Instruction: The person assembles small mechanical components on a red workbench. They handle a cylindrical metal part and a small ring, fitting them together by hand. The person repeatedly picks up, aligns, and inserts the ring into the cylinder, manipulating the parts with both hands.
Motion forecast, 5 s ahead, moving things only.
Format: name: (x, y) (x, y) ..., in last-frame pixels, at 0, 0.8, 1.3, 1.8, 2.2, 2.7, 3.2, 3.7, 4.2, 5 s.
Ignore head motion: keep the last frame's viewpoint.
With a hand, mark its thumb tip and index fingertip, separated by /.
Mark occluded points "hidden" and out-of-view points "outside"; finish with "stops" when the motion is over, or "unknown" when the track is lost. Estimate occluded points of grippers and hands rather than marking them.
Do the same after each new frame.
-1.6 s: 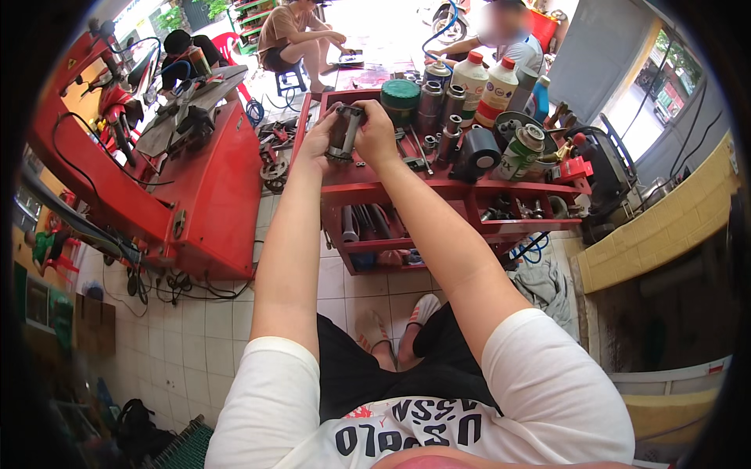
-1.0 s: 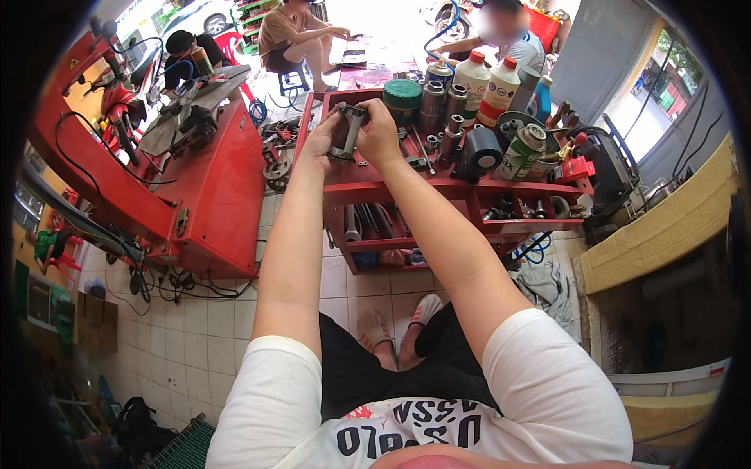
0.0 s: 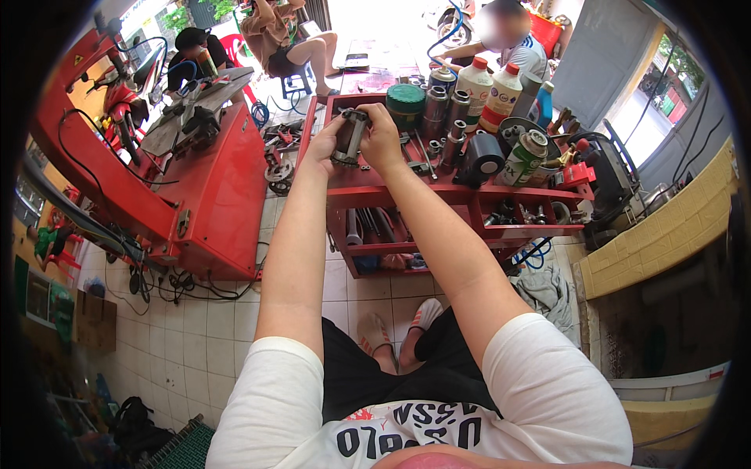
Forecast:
left hand: (340, 116)/(352, 118) (341, 115)/(353, 119) (341, 116)/(353, 118) (340, 115)/(352, 118) (340, 114)/(352, 117) (344, 114)/(353, 111) (339, 110)/(346, 112) (335, 107)/(339, 106) (348, 111)/(351, 109) (346, 111)/(349, 109)

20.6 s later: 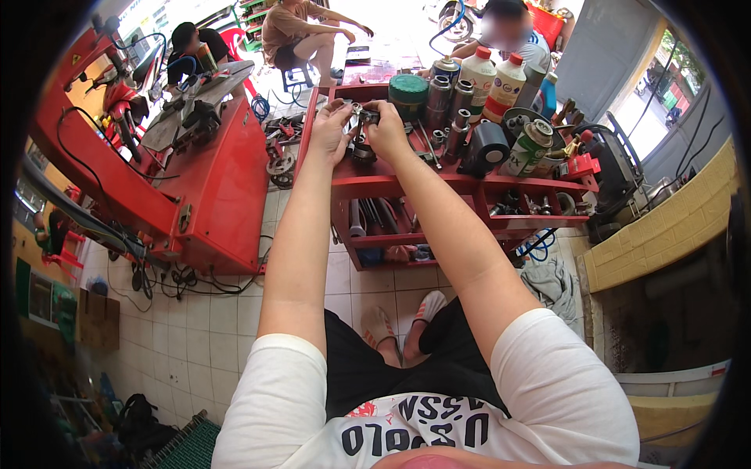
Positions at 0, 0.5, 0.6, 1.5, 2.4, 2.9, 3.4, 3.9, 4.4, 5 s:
left hand: (348, 113)/(339, 101) (350, 110)/(344, 103) (347, 107)/(342, 101) (350, 109)/(346, 104) (355, 110)/(355, 107) stops

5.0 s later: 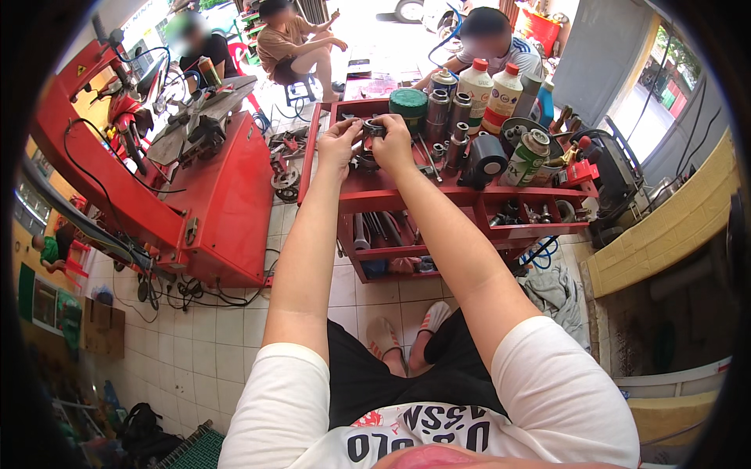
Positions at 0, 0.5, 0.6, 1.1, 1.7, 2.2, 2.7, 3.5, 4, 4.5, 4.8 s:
cylindrical metal part: (370, 143) (366, 143) (367, 142) (375, 138) (375, 141) (375, 141) (374, 141) (374, 138) (362, 123) (351, 132) (354, 131)
left hand: (359, 122)/(356, 120) (355, 122)/(353, 119) (355, 122)/(354, 118) (357, 123)/(356, 120) (358, 124)/(356, 122) (359, 124)/(359, 121) (360, 125)/(359, 120) (369, 128)/(371, 125) (351, 113)/(357, 113) (345, 123)/(354, 121) (342, 121)/(350, 120)
right hand: (378, 132)/(375, 123) (375, 133)/(374, 122) (375, 131)/(380, 115) (371, 130)/(387, 111) (373, 132)/(383, 113) (371, 132)/(380, 115) (368, 130)/(376, 117) (371, 124)/(380, 113) (380, 127)/(381, 124) (379, 164)/(377, 158) (384, 159)/(381, 154)

